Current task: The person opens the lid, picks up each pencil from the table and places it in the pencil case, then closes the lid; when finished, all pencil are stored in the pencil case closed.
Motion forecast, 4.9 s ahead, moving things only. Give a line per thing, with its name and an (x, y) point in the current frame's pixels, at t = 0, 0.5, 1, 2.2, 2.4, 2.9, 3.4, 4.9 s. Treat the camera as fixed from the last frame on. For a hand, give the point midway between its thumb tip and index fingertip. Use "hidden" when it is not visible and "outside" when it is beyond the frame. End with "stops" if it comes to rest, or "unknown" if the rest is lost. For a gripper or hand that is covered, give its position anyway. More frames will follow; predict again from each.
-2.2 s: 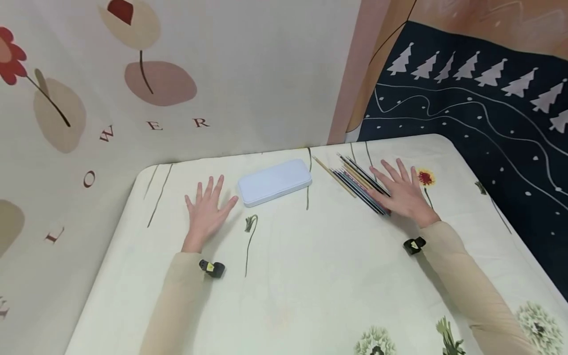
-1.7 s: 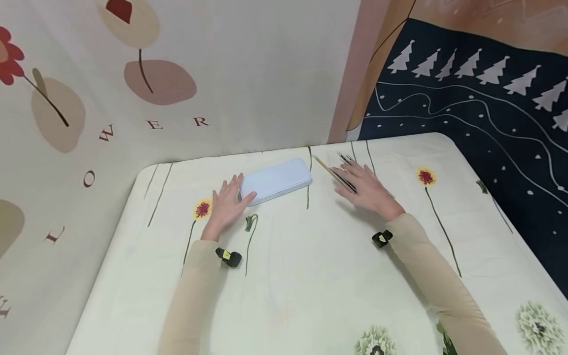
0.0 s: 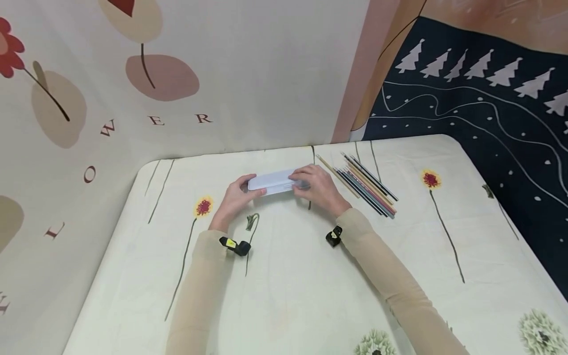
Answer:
light blue pencil case: (279, 182) (278, 183) (287, 185) (288, 180) (288, 178) (287, 174) stops
right hand: (284, 182) (284, 180) (289, 169) (311, 155) (313, 151) (315, 143) (314, 139) (360, 161)

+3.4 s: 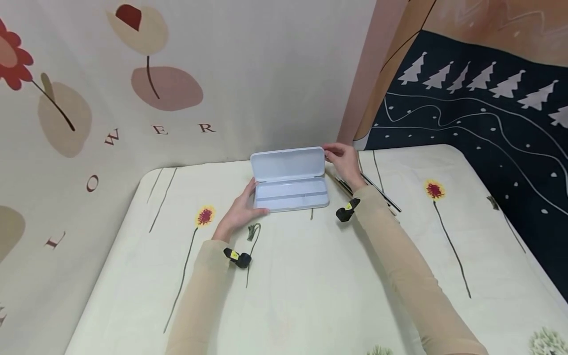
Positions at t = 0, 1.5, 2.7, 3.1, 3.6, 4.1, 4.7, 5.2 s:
black patterned pencil: (378, 189) (378, 189) (375, 185) (374, 184) (375, 178) (364, 178) (352, 180) (333, 180)
right hand: (317, 149) (362, 171) (375, 190) (375, 190) (379, 184) (373, 183) (361, 184) (343, 183)

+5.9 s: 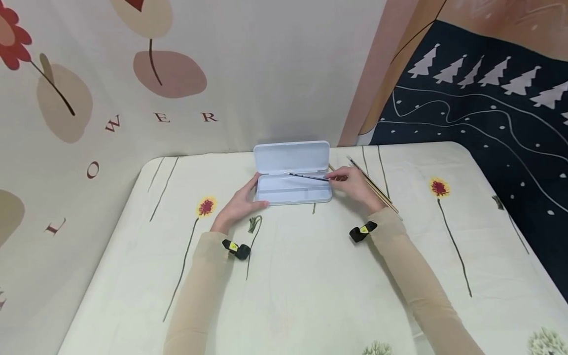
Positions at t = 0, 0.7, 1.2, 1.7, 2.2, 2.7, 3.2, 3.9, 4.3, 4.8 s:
black patterned pencil: (315, 178) (296, 179) (292, 184) stops
black patterned pencil: (357, 166) (357, 166) (357, 166) (357, 166) (357, 166) (357, 166) (357, 166) (357, 166) (357, 166) (363, 183)
right hand: (321, 179) (301, 180) (296, 182) (299, 181) (304, 179) (320, 182) (335, 181) (360, 176) (367, 178) (368, 181)

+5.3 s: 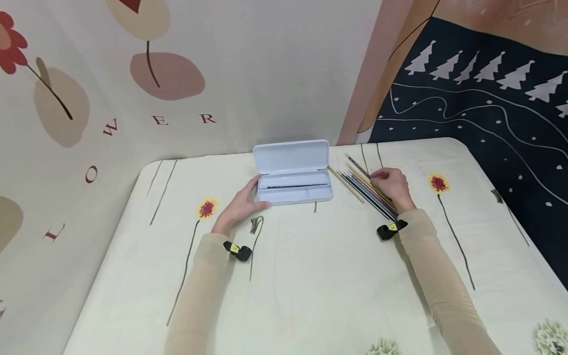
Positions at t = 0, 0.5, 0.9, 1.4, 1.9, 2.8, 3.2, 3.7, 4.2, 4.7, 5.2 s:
black patterned pencil: (367, 174) (366, 173) (364, 172) (357, 174) (341, 174) (308, 175) (295, 176) (293, 182) stops
right hand: (365, 178) (369, 176) (370, 175) (362, 177) (345, 178) (312, 177) (298, 177) (293, 181) (294, 183) (297, 179) (305, 178)

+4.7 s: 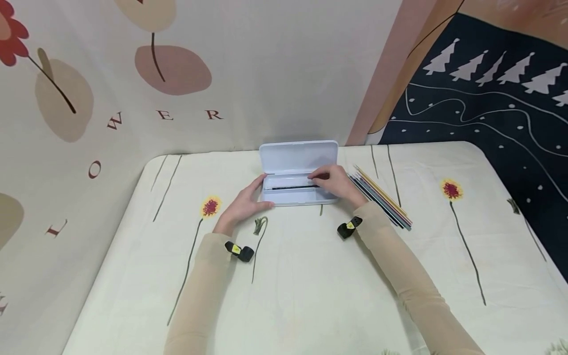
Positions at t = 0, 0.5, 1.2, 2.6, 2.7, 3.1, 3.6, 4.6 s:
yellow pencil: (381, 190) (381, 190) (381, 190) (381, 190) (381, 190) (377, 187) (375, 183) (363, 182)
right hand: (303, 180) (312, 179) (339, 178) (377, 189) (377, 189) (377, 191) (375, 188) (372, 186)

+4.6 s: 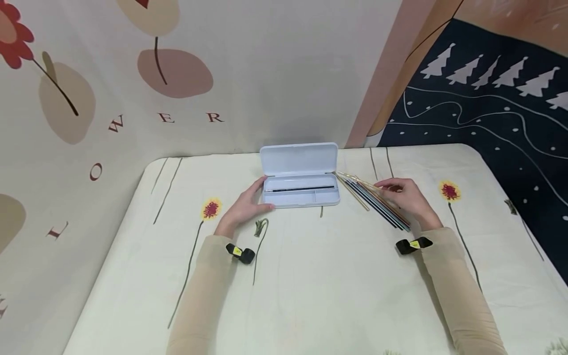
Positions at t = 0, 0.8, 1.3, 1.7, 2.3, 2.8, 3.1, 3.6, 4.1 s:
yellow pencil: (363, 183) (341, 185) (326, 185) (314, 184) (301, 184) stops
right hand: (371, 188) (350, 188) (334, 187) (322, 186) (305, 182) (301, 183) (301, 184) (302, 185) (307, 181)

